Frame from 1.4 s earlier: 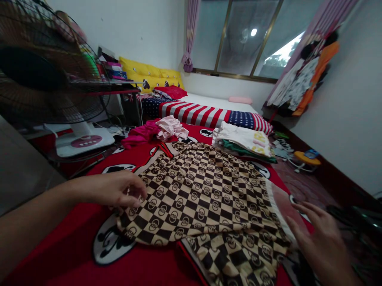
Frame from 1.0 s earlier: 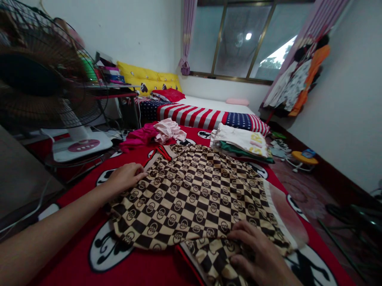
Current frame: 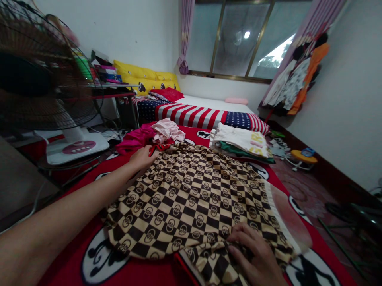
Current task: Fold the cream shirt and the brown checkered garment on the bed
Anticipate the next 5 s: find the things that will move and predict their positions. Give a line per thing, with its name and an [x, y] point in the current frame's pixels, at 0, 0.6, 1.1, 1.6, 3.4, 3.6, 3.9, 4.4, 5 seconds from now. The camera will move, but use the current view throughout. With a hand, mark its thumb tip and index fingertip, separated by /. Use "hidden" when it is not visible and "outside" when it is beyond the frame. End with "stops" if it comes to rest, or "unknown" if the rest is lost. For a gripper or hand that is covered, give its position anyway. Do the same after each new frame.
brown checkered and red garment: [198, 200] [195, 200] [187, 205] [188, 202] [180, 207] [183, 200] [184, 203] stops
left hand: [158, 153]/[153, 148] [143, 167]/[150, 161] [166, 166]/[164, 168] [192, 171]/[193, 165] [165, 157]/[167, 155] [171, 151]/[167, 138] [177, 158]/[175, 146] [184, 162]/[185, 157] [192, 174]/[192, 160]
right hand: [231, 245]/[229, 246] [229, 233]/[222, 237] [227, 207]/[224, 208] [232, 164]/[238, 160] [229, 190]/[225, 193] [242, 174]/[253, 161] [232, 184]/[235, 175] [238, 184]/[242, 177] [209, 166]/[207, 160]

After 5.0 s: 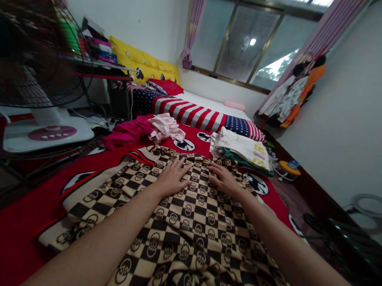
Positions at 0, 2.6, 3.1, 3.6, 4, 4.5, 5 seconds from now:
brown checkered and red garment: [176, 214] [186, 219] [185, 212] [193, 241] [191, 205] [183, 196] [191, 207]
right hand: [211, 174]/[208, 167] outside outside outside [271, 207]/[267, 201] [285, 270]/[282, 276] outside/[276, 271]

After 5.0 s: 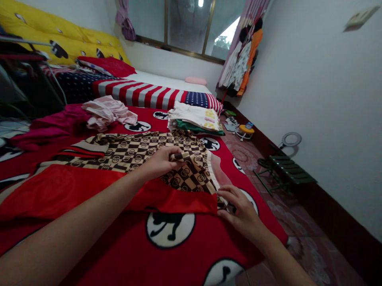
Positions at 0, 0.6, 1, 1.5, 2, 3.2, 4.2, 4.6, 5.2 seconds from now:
brown checkered and red garment: [140, 175] [146, 170] [137, 172] [140, 174] [147, 176] [147, 173] [146, 174] [150, 175] [142, 175]
left hand: [185, 165]/[180, 163] [180, 181]/[180, 169] [183, 154]/[183, 143] [147, 171]/[151, 167] [147, 168]/[149, 169] [111, 169]/[113, 157] [175, 138]/[181, 131] [182, 133]/[182, 134] [185, 179]/[187, 175]
right hand: [218, 211]/[215, 195] [226, 208]/[227, 206] [224, 204]/[225, 210] [205, 185]/[203, 185] [168, 169]/[168, 155] [169, 169]/[172, 156] [168, 169]/[168, 159] [189, 155]/[191, 152] [216, 150]/[215, 150]

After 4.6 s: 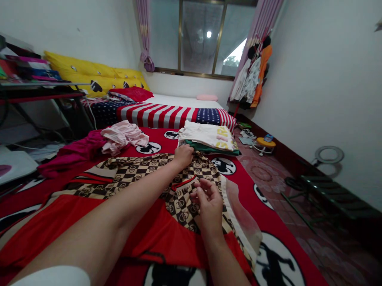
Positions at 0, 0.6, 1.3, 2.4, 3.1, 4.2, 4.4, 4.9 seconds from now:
brown checkered and red garment: [155, 207] [143, 212] [156, 210] [147, 217] [146, 214] [128, 220] [129, 221] [133, 216]
left hand: [192, 155]/[192, 155] [192, 221]/[195, 213] [103, 173]/[107, 167] unknown
right hand: [198, 186]/[201, 180] [231, 178]/[230, 177] [193, 195]/[189, 194] [212, 196]/[206, 197] [193, 203]/[189, 186] [204, 203]/[202, 203] [203, 202]/[206, 214] [235, 182]/[236, 177]

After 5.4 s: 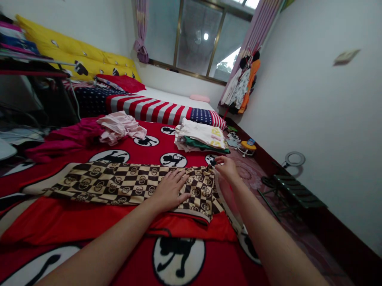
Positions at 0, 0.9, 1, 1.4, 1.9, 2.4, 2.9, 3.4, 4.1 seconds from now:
brown checkered and red garment: [137, 199] [131, 201] [128, 202] [127, 200] [131, 201] [131, 201] [145, 202] [158, 199] [155, 200]
left hand: [190, 194]/[189, 177] [193, 198]/[195, 183] [193, 196]/[195, 183] [193, 223]/[197, 210] [199, 194]/[201, 195] [178, 211]/[186, 213] [185, 194]/[190, 186] [105, 173]/[111, 164] [56, 186]/[39, 186]
right hand: [214, 167]/[214, 162] [211, 176]/[212, 178] [208, 194]/[212, 197] [217, 211]/[218, 208] [219, 208]/[219, 204] [221, 206]/[210, 205] [204, 194]/[199, 183] [195, 195]/[195, 181] [197, 195]/[195, 190]

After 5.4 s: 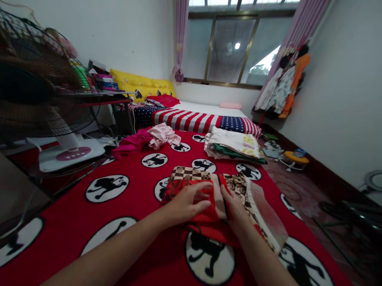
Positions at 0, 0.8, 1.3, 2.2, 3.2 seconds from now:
brown checkered and red garment: [218, 203] [226, 210] [226, 211] [225, 209] [220, 209]
left hand: [210, 201]/[215, 185] [195, 196]/[198, 187] [195, 222]/[204, 220] [238, 234]/[231, 193] [197, 175]/[194, 168]

